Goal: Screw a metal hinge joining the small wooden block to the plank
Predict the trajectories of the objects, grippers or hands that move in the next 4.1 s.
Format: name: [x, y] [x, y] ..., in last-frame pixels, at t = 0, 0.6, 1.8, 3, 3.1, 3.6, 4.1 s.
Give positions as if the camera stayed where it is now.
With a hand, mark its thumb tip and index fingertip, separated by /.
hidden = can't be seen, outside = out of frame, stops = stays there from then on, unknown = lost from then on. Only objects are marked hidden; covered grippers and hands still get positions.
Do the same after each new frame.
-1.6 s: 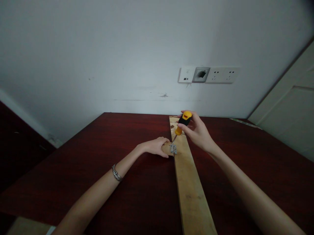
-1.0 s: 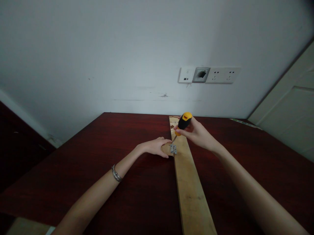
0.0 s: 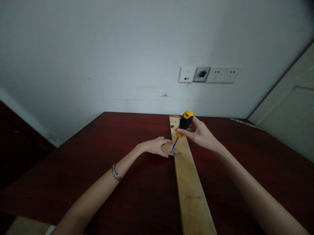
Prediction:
right hand: [178, 132]/[181, 124] [179, 132]/[180, 124] [178, 136]/[178, 125] [180, 135]/[180, 123] [181, 135]/[180, 124] [181, 134]/[180, 121] [182, 136]/[178, 116]

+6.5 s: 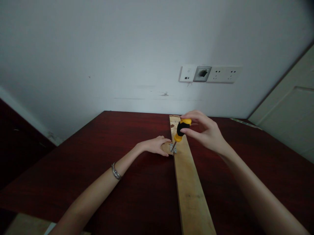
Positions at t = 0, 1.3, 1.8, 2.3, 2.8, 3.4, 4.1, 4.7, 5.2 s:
left hand: [168, 157]/[173, 142] [168, 158]/[173, 142] [168, 158]/[173, 142] [168, 158]/[173, 143] [168, 158]/[173, 142] [168, 158]/[173, 142] [170, 152]/[173, 143] stops
right hand: [184, 130]/[180, 119] [180, 133]/[180, 115] [185, 132]/[181, 112] [181, 133]/[179, 114] [183, 134]/[177, 116] [182, 134]/[179, 115] [181, 134]/[178, 116] [181, 133]/[178, 115] [183, 130]/[181, 109]

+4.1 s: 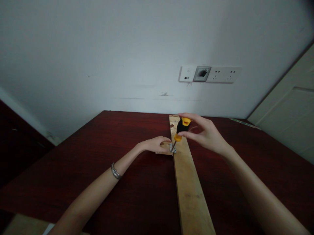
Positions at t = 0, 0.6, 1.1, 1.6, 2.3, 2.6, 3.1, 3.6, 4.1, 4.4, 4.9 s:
yellow and black screwdriver: [181, 133] [180, 133] [182, 130] [189, 124] [185, 126] stops
left hand: [170, 152]/[173, 143] [170, 150]/[172, 143] [171, 150]/[172, 143] [171, 149]/[172, 143] [165, 142]/[172, 143] stops
right hand: [181, 134]/[178, 116] [181, 133]/[178, 115] [183, 130]/[181, 109] [191, 121]/[194, 101] [187, 124]/[188, 105] [187, 124]/[187, 105] [187, 125]/[188, 105] [186, 126]/[187, 106] stops

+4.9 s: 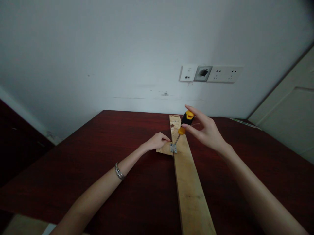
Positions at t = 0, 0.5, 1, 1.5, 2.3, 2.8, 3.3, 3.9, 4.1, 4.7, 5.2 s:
right hand: [185, 126]/[186, 106] [185, 122]/[186, 114] [190, 119]/[186, 111] [191, 118]/[187, 112] [185, 119]/[186, 112] [184, 120]/[184, 110] [182, 121]/[184, 108] [187, 120]/[184, 108] [184, 121]/[184, 109] [181, 123]/[184, 109] [181, 123]/[182, 111]

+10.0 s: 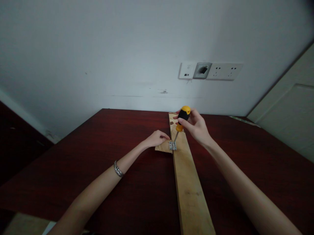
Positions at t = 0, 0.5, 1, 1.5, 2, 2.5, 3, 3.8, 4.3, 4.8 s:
right hand: [179, 120]/[182, 112] [179, 120]/[179, 110] [185, 115]/[181, 110] [186, 115]/[182, 107] [181, 116]/[184, 110] [184, 115]/[185, 111] stops

